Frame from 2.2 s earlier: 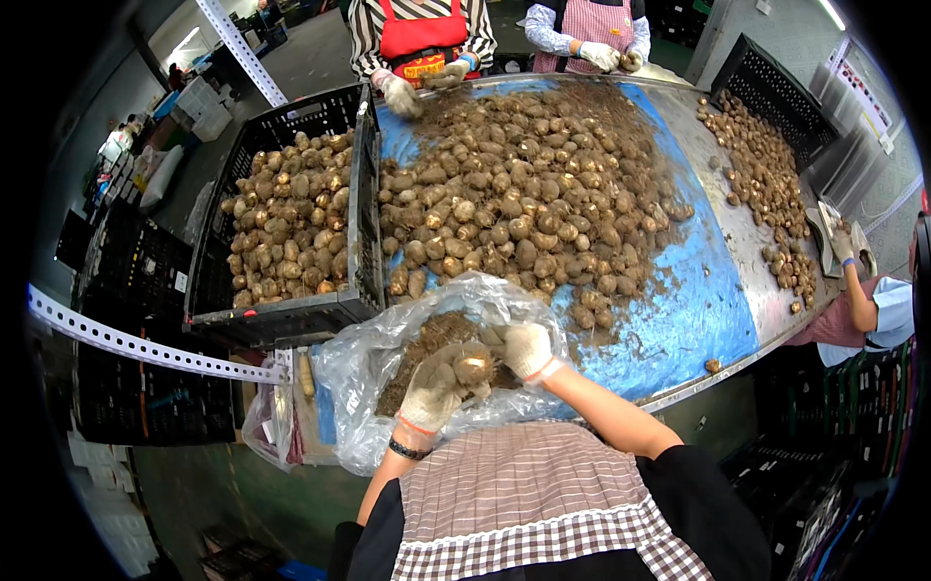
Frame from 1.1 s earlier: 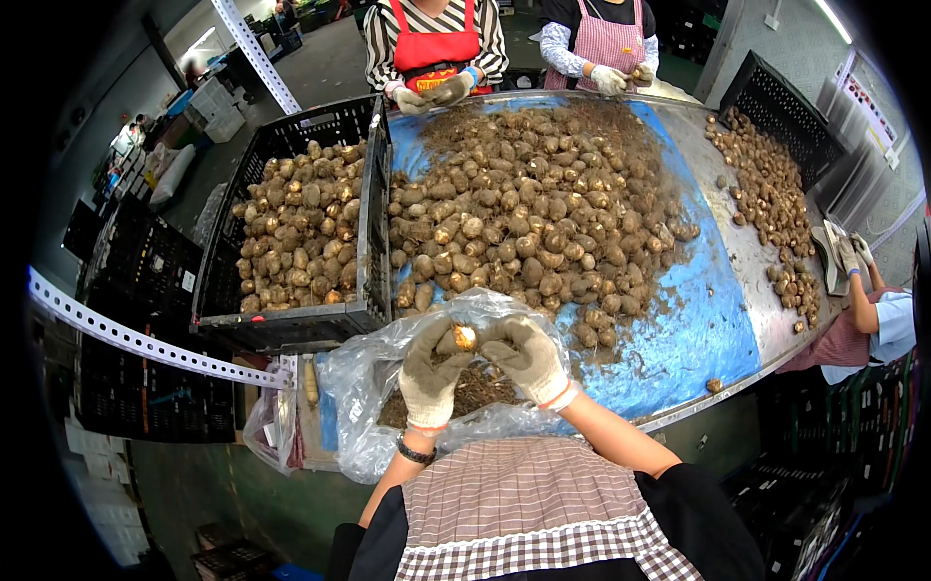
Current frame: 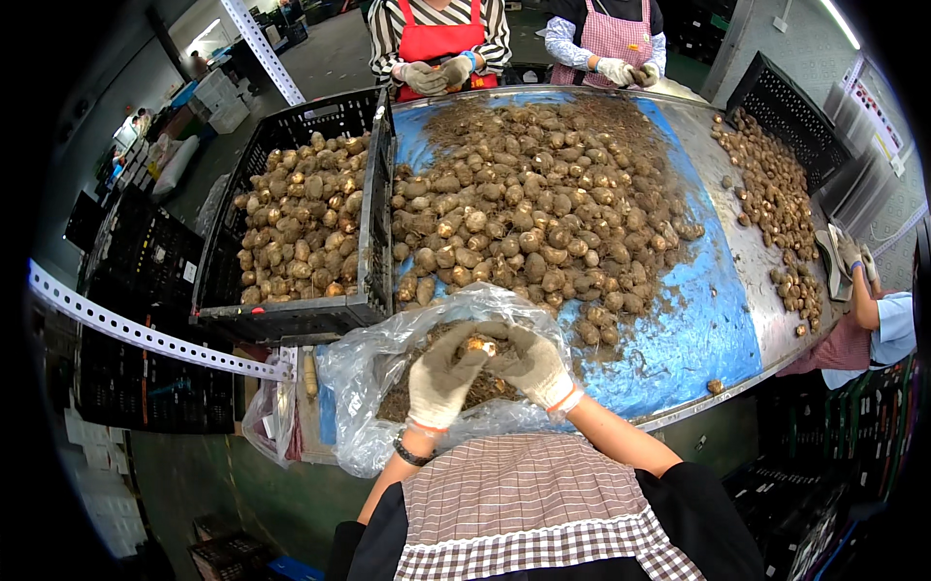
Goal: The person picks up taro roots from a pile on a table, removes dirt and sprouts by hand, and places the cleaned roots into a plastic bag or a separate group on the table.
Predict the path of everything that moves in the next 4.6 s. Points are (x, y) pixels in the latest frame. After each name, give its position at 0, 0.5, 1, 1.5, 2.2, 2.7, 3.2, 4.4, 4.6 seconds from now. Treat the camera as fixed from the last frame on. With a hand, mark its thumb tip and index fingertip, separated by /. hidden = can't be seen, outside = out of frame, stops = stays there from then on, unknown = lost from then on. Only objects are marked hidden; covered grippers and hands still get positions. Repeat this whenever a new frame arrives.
brown taro root: (477, 347) (472, 351) (467, 354) (464, 358) (466, 359) (463, 352) (468, 360) (458, 356) (456, 355)
dirty white knit work glove: (439, 382) (419, 383) (436, 386) (429, 384) stops
left hand: (464, 350)/(460, 331) (430, 341)/(440, 337) (474, 367)/(469, 337) (471, 369)/(456, 336) (480, 372)/(464, 334) (460, 373)/(458, 332) (455, 372)/(465, 335) (458, 365)/(454, 329) (453, 364)/(456, 330)
right hand: (489, 364)/(484, 328) (482, 367)/(480, 329) (478, 355)/(478, 342) (479, 363)/(470, 332) (474, 347)/(473, 340) (497, 336)/(489, 322) (488, 335)/(486, 332) (476, 362)/(468, 344) (470, 363)/(469, 354)

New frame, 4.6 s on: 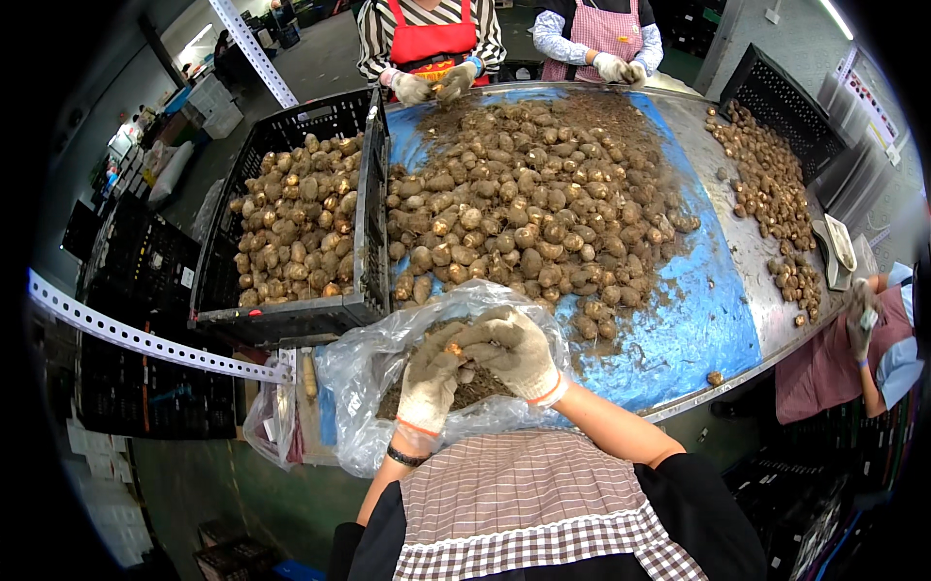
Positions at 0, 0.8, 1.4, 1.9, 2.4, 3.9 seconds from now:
dirty white knit work glove: (429, 385) (429, 389) (430, 391) (428, 381) (436, 385) (468, 368)
left hand: (452, 360)/(455, 327) (411, 352)/(451, 329) (417, 353)/(456, 331) (474, 369)/(442, 314) (482, 374)/(458, 319) (437, 321)/(492, 301)
right hand: (469, 358)/(468, 350) (481, 329)/(478, 323) (489, 315)/(487, 314) (463, 345)/(456, 330) (470, 335)/(467, 328) (485, 296)/(485, 293)

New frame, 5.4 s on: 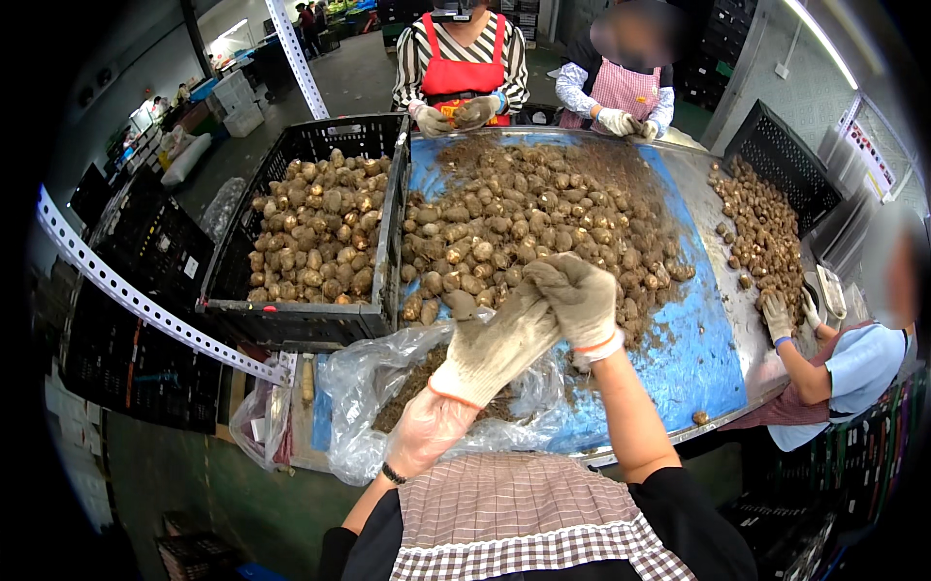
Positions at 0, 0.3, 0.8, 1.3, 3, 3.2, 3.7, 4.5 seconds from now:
dirty white knit work glove: (498, 344) (500, 330) (493, 339) (495, 352) (510, 342) (506, 321) (522, 320) (548, 290)
left hand: (443, 373)/(470, 352) (424, 353)/(478, 320) (449, 341)/(467, 309) (460, 343)/(482, 322) (481, 320)/(514, 300) (458, 309)/(500, 291) (458, 319)/(501, 305) (439, 318)/(487, 314)
right hand: (534, 275)/(531, 266) (533, 276)/(528, 257) (508, 303)/(505, 295) (498, 313)/(488, 303) (526, 298)/(520, 278) (534, 288)/(525, 271) (535, 272)/(525, 260) (535, 261)/(529, 249)

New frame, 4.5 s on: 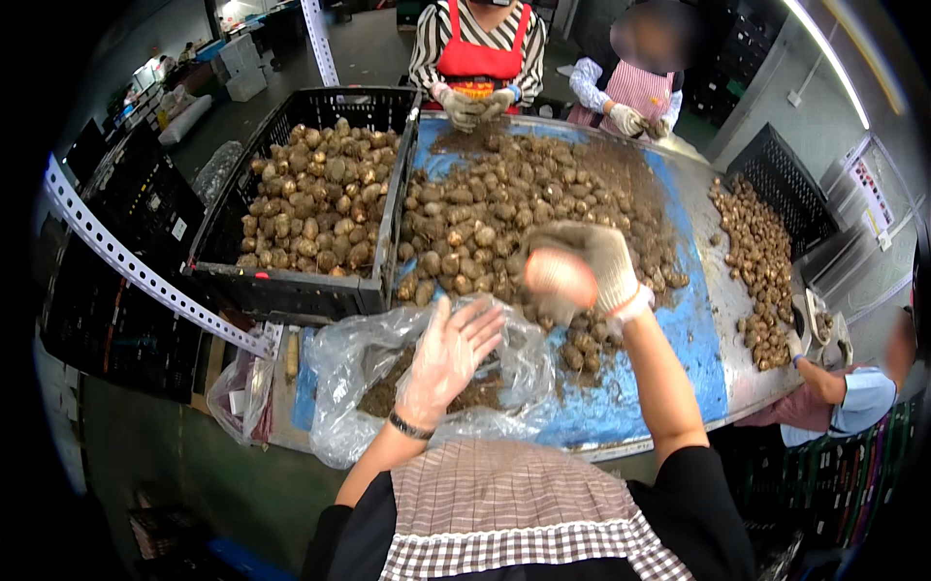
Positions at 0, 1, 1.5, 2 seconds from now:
dirty white knit work glove: (554, 279) (444, 300) (424, 306) (461, 309)
left hand: (437, 297)/(485, 298) (428, 354)/(444, 357) (378, 335)/(396, 331) (413, 321)/(426, 310)
right hand: (544, 248)/(538, 236) (436, 253)/(431, 249) (413, 268)/(410, 262) (461, 266)/(453, 259)

